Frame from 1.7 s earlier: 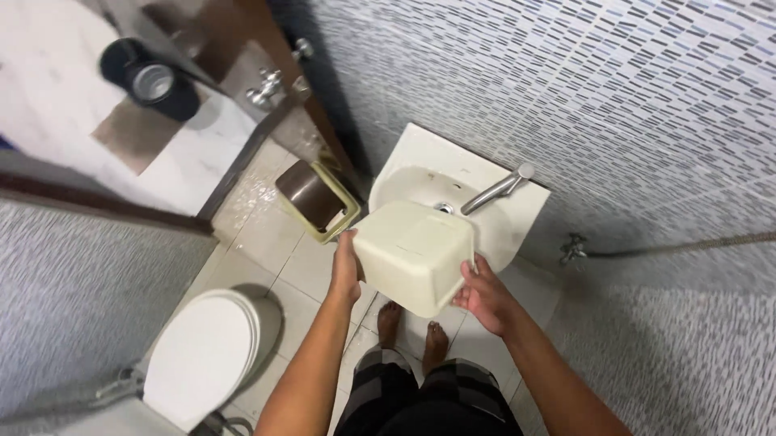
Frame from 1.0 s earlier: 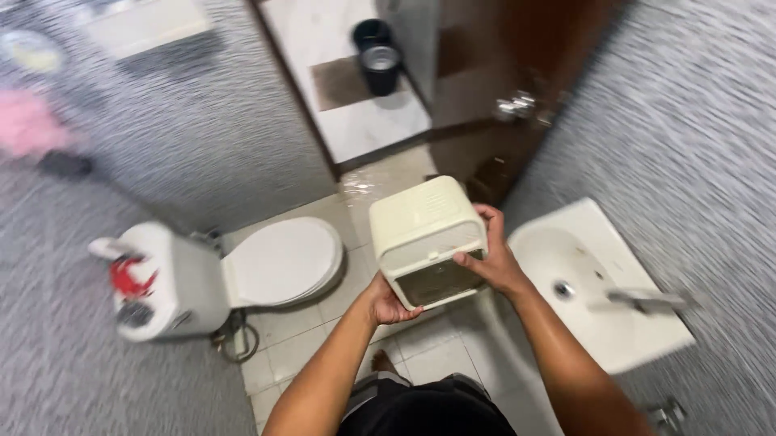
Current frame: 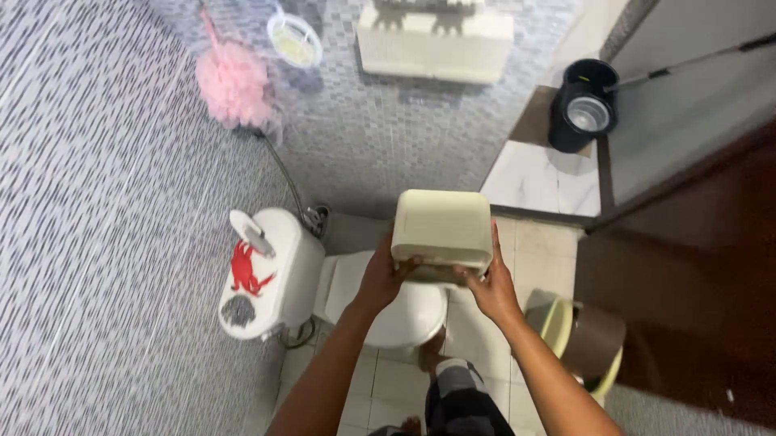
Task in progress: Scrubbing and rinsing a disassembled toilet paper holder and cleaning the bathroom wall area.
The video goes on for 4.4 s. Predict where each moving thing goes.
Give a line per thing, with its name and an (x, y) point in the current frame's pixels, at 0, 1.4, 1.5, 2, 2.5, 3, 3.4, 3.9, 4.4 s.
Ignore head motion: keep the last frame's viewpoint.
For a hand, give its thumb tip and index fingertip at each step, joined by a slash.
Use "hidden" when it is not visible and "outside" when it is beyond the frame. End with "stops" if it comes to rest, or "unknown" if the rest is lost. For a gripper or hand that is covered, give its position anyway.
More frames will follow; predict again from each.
cream plastic toilet paper holder box: (443, 235) (428, 135) (429, 140) stops
red toy crab: (247, 270) (247, 270) (247, 270) (247, 270) (247, 270) (247, 270) (248, 255) (228, 257) (282, 194)
left hand: (422, 255)/(402, 220) (407, 138)/(387, 113) (405, 143)/(388, 128) (340, 211)/(331, 210) (235, 292)/(238, 292) (230, 298)/(233, 298) (234, 256)/(233, 259) (220, 247)/(222, 252) (275, 179)/(271, 183)
right hand: (462, 270)/(494, 219) (437, 154)/(465, 124) (440, 163)/(462, 139) (412, 222)/(424, 222) (303, 256)/(312, 246) (258, 244)/(265, 230) (222, 262)/(221, 257) (331, 231)/(332, 228) (430, 147)/(423, 151)

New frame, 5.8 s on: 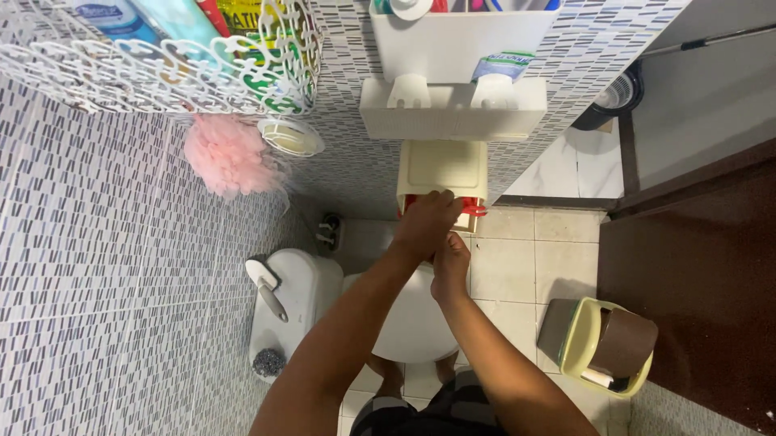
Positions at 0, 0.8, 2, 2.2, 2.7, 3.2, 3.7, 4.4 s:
red toy crab: (458, 207) (447, 210) (456, 213) (455, 210) (449, 207) (431, 209) (419, 209) (455, 204)
left hand: (446, 229)/(453, 211) (418, 211)/(399, 205) (446, 227)/(446, 212) (459, 232)/(453, 229) (480, 236)/(445, 206) (481, 244)/(474, 207) (480, 219)/(473, 193) (325, 281)/(321, 274)
right hand: (440, 230)/(432, 235) (437, 225)/(431, 228) (434, 234)/(433, 232) (439, 235)/(439, 226) (463, 232)/(439, 219) (474, 239)/(449, 213) (454, 230)/(439, 219) (427, 224)/(420, 224)

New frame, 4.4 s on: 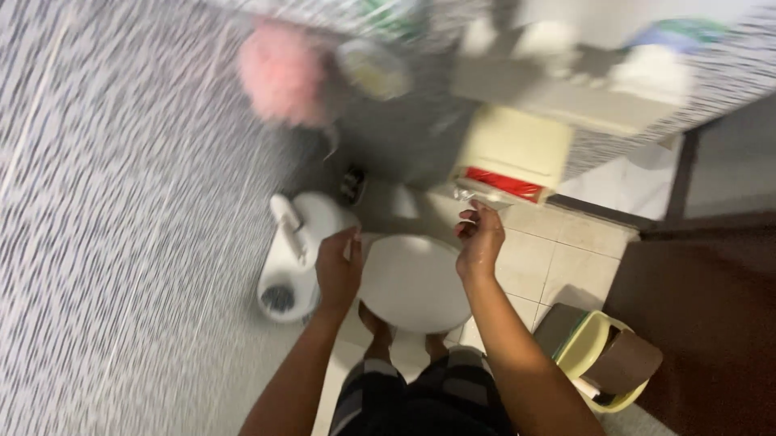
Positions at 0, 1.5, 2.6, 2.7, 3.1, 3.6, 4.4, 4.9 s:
steel wool scrubber: (278, 299) (400, 202) (509, 186) (510, 184) hidden hidden hidden hidden
left hand: (359, 239)/(356, 231) (403, 215)/(387, 188) (498, 215)/(503, 187) (498, 214)/(505, 179) (491, 209)/(503, 187) (491, 188)/(488, 187) (339, 261)/(340, 259) (277, 301)/(282, 299)
right hand: (479, 205)/(470, 203) (500, 209)/(489, 207) (493, 215)/(482, 217) (496, 210)/(486, 210) (497, 201)/(489, 203) (502, 188)/(495, 190) (408, 247)/(406, 248) (302, 245)/(323, 225)

